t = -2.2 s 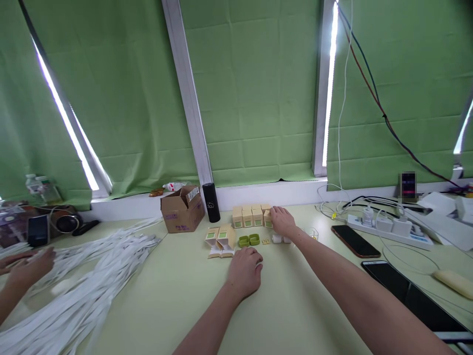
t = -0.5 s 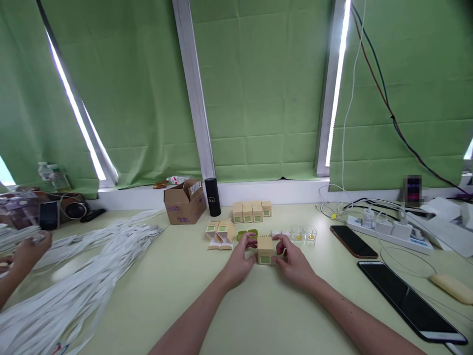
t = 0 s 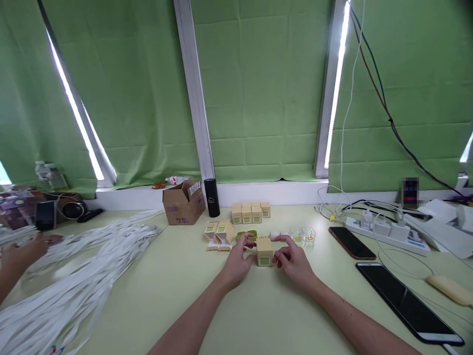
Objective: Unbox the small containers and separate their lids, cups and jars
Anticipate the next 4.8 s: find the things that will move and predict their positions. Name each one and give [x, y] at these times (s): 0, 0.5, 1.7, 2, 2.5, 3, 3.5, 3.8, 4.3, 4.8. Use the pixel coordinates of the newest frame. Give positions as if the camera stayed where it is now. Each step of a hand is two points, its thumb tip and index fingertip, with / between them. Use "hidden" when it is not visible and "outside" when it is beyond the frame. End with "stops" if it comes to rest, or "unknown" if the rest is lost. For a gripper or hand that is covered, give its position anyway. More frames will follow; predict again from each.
small tan carton with green label: [265, 251] [264, 251] [261, 245] [264, 245] stops
left hand: [250, 258]/[253, 237] [248, 257]/[252, 236] [260, 255]/[256, 240] [258, 251]/[260, 246] [258, 252]/[263, 248] [259, 257]/[265, 245] [257, 256]/[263, 245] [257, 257]/[265, 239] stops
right hand: [277, 252]/[275, 243] [280, 248]/[278, 240] [278, 249]/[276, 238] [274, 257]/[272, 238] [274, 259]/[271, 238] [277, 256]/[273, 236] [285, 243]/[282, 230] [292, 247]/[275, 236] [282, 263]/[264, 254] [282, 249]/[271, 242]

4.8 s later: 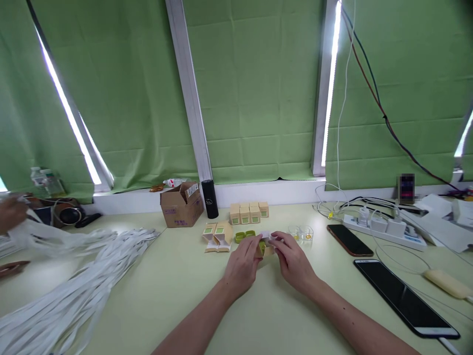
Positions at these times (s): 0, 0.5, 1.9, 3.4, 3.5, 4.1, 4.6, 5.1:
small tan carton with green label: [265, 246] [263, 244] [260, 237] [257, 240] [259, 242] [267, 239] stops
green lid: [262, 247] [261, 245] [283, 241] [273, 258] stops
clear square jar: hidden hidden [276, 244] [274, 267] stops
left hand: [256, 257]/[263, 235] [255, 256]/[259, 234] [251, 248]/[254, 228] [248, 241]/[254, 233] [250, 242]/[253, 231] [256, 245]/[256, 228] [265, 254]/[260, 230] [264, 254]/[260, 230]
right hand: [280, 248]/[269, 242] [274, 255]/[272, 253] [286, 234]/[286, 240] [272, 248]/[267, 241] [270, 248]/[266, 243] [274, 243]/[271, 237] stops

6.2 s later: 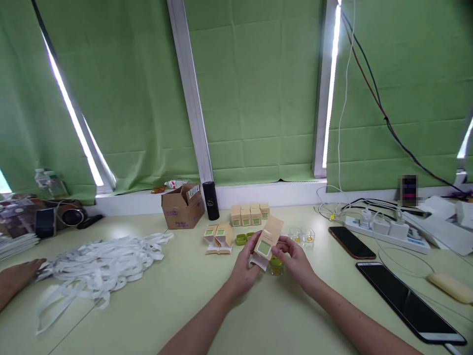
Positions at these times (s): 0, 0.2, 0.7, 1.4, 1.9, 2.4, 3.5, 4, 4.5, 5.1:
small tan carton with green label: [266, 243] [269, 242] [268, 242] [270, 242] [270, 244] [271, 246] [269, 244] [276, 256] [254, 234] [223, 258]
left hand: [265, 265]/[263, 233] [263, 260]/[259, 231] [265, 262]/[262, 235] [262, 258]/[262, 234] [264, 256]/[261, 234] [265, 255]/[259, 232] [259, 247]/[255, 255] [251, 251]/[264, 246] [245, 240]/[248, 235] [217, 256]/[209, 274]
right hand: [273, 247]/[272, 240] [276, 245]/[273, 239] [278, 242]/[275, 238] [278, 242]/[270, 243] [276, 245]/[269, 245] [278, 242]/[271, 245] [285, 240]/[277, 247] [281, 246]/[280, 246] stops

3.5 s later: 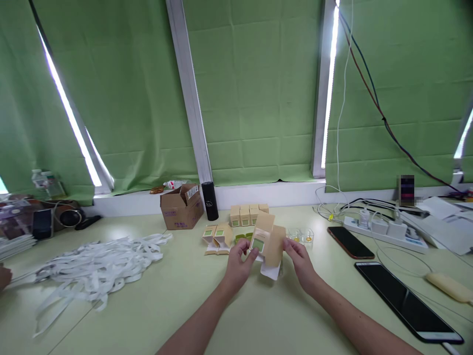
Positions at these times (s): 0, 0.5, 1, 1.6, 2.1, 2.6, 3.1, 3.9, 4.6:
small tan carton with green label: [268, 245] [275, 257] [254, 235] [222, 259] [220, 267] [226, 263] [220, 266] stops
green lid: [277, 261] [277, 261] [277, 261] [277, 261] [277, 261] [277, 261] [276, 259] [267, 249] [273, 241]
clear square jar: [276, 270] [276, 270] [276, 270] [276, 270] [276, 270] [276, 270] [277, 269] [272, 247] [277, 240]
left hand: [258, 247]/[254, 255] [250, 251]/[263, 247] [244, 240]/[247, 236] [216, 257]/[208, 274] [211, 266]/[208, 283] [232, 257]/[233, 248] [275, 271]/[276, 254] [270, 246]/[269, 251] [264, 245]/[266, 243]
right hand: [284, 240]/[276, 248] [280, 246]/[279, 246] [279, 244]/[277, 247] [280, 244]/[277, 247] [280, 245]/[277, 248] [280, 244]/[278, 247] [283, 245]/[279, 245] [269, 261]/[271, 241] [281, 241]/[276, 241]

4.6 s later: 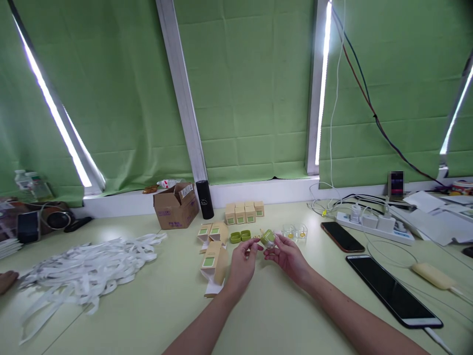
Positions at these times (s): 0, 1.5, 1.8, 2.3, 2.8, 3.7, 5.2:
green lid: [266, 239] [263, 247] [262, 247] [260, 247] [245, 238] stops
clear square jar: [270, 238] [267, 244] [267, 243] [267, 243] [266, 240] [272, 234] [306, 237]
left hand: [258, 243]/[260, 240] [259, 250]/[264, 251] [256, 249]/[261, 251] [253, 247]/[256, 250] [242, 234]/[241, 241] [243, 240]/[241, 240] [246, 237]/[242, 242]
right hand: [275, 238]/[270, 239] [270, 259]/[264, 240] [268, 257]/[263, 240] [269, 257]/[263, 241] [268, 248]/[268, 232] [277, 241]/[277, 238] [310, 239]/[305, 234]

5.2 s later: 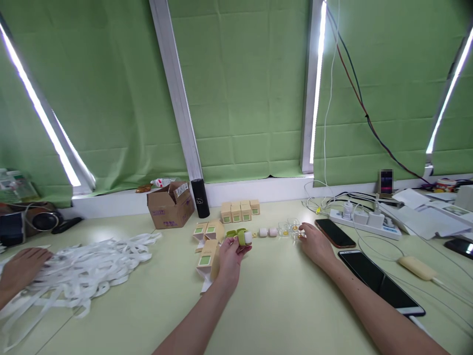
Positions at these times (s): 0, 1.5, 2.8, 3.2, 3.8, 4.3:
green lid: [242, 239] [246, 241] [258, 241] [259, 237] [254, 237] [252, 242]
white inner cup: [248, 238] [252, 240] hidden [254, 240] [257, 240] [257, 242]
left hand: [241, 236]/[238, 241] [249, 242]/[247, 242] [262, 249]/[254, 236] [261, 248]/[253, 233] [261, 246]/[254, 233] [262, 249]/[257, 237]
right hand: [304, 236]/[299, 231] [256, 252]/[251, 232] [260, 248]/[263, 230] [264, 239]/[267, 230] [266, 238]/[265, 232] [264, 251]/[254, 237]

